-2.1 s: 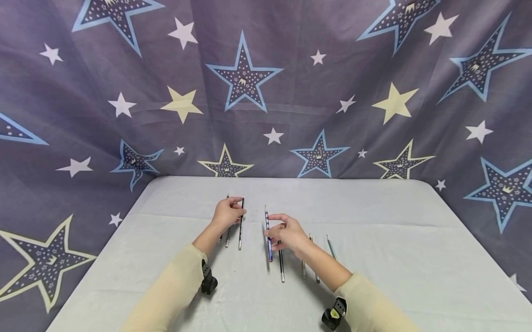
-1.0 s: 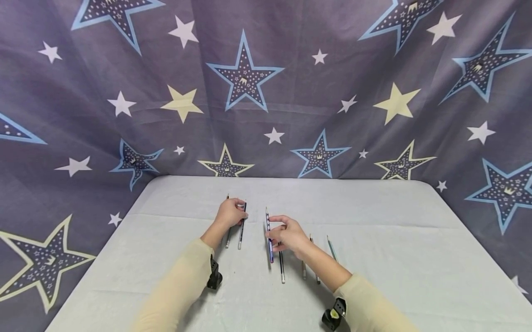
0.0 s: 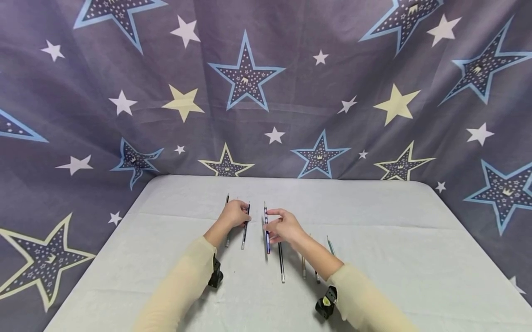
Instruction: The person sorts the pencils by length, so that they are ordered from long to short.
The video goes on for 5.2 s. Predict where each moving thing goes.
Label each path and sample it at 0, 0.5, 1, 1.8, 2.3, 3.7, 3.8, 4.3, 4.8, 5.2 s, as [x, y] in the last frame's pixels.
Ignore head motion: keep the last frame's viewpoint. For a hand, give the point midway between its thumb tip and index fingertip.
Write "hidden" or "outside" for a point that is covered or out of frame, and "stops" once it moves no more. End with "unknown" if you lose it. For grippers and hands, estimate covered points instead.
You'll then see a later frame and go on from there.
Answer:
blue patterned pencil: [267, 229] [259, 230] [253, 224] [254, 227] [254, 228] [252, 228] [251, 228] [251, 228] [253, 231] [265, 225]
right hand: [259, 220] [255, 218] [250, 217] [250, 219] [249, 220] [249, 220] [249, 219] [249, 219] [250, 219] [254, 216]

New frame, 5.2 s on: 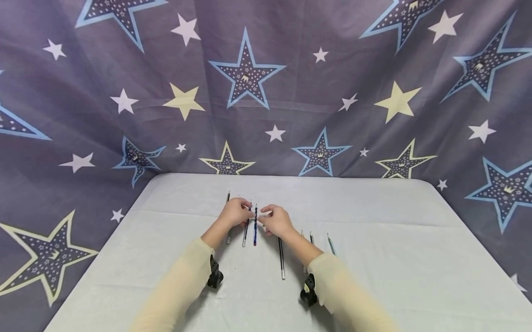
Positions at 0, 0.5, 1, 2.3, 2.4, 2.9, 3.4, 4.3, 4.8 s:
black striped pencil: [281, 255] [281, 255] [281, 255] [281, 255] [282, 256] [277, 257] [274, 255] [274, 249] [278, 245]
black pencil: [312, 240] [312, 240] [312, 240] [315, 256] [315, 256] [316, 257] [322, 257] [315, 250] [311, 246]
left hand: [248, 211] [254, 213] [266, 222] [276, 239] [277, 239] [279, 240] [277, 239] [274, 231] [275, 226]
right hand: [255, 214] [263, 213] [276, 216] [305, 238] [305, 239] [305, 241] [309, 243] [302, 235] [300, 232]

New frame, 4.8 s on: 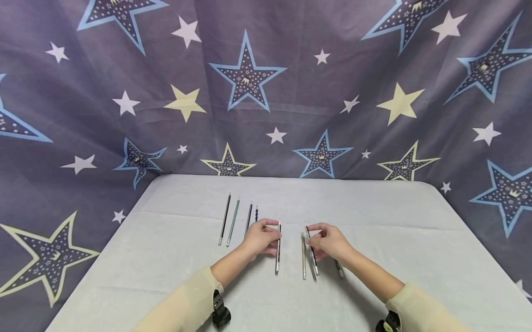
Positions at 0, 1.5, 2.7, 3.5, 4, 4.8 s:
black striped pencil: [278, 247] [284, 247] [270, 231] [266, 227] [268, 227] [271, 228]
left hand: [275, 228] [280, 229] [266, 216] [264, 212] [266, 212] [268, 215]

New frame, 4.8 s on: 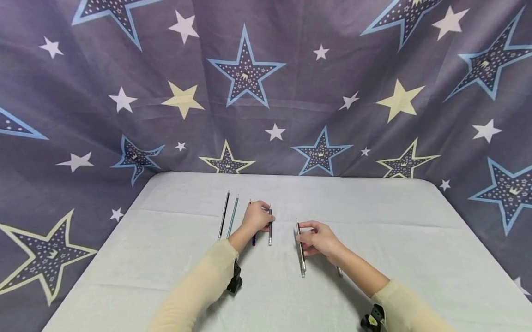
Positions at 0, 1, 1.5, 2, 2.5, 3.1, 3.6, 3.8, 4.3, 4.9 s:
black pencil: [301, 245] [292, 229] [286, 231] [281, 230] stops
right hand: [292, 231] [289, 216] [282, 214] [277, 214] stops

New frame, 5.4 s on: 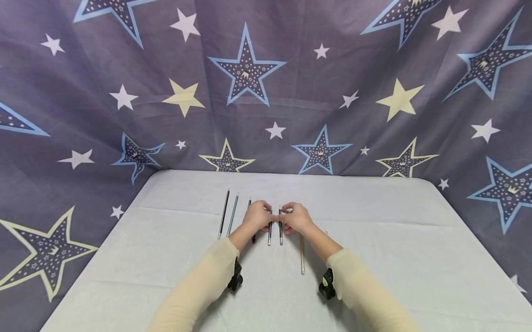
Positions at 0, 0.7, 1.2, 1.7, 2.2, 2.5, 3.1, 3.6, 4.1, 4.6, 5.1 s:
pale yellow pencil: [302, 254] [302, 254] [302, 254] [302, 254] [302, 253] [302, 253] [300, 252] [297, 250] [295, 246] stops
short teal pencil: [327, 233] [327, 233] [327, 233] [327, 233] [343, 254] [342, 255] [340, 254] [338, 253] [330, 245] [326, 243] [322, 241]
left hand: [269, 213] [275, 212] [285, 219] [295, 232] [299, 239] [299, 239] [298, 239] [295, 238] [293, 232] stops
right hand: [274, 212] [282, 211] [299, 216] [318, 227] [323, 238] [322, 240] [322, 242] [322, 239] [317, 233] [313, 230] [312, 231]

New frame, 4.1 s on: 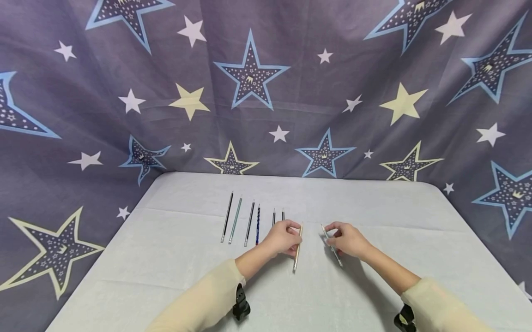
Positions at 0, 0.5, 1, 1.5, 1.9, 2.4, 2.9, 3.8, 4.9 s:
pale yellow pencil: [298, 248] [299, 246] [299, 246] [297, 246] [297, 246] [296, 247] [297, 247] [298, 241] [296, 230]
short teal pencil: [331, 245] [327, 244] [324, 243] [324, 244] [323, 246] [321, 245] stops
left hand: [296, 234] [295, 234] [294, 233] [293, 232] [293, 233] [291, 234] [292, 233] [293, 228] [291, 218]
right hand: [320, 235] [316, 232] [315, 233] [314, 234] [314, 235] [312, 233] stops

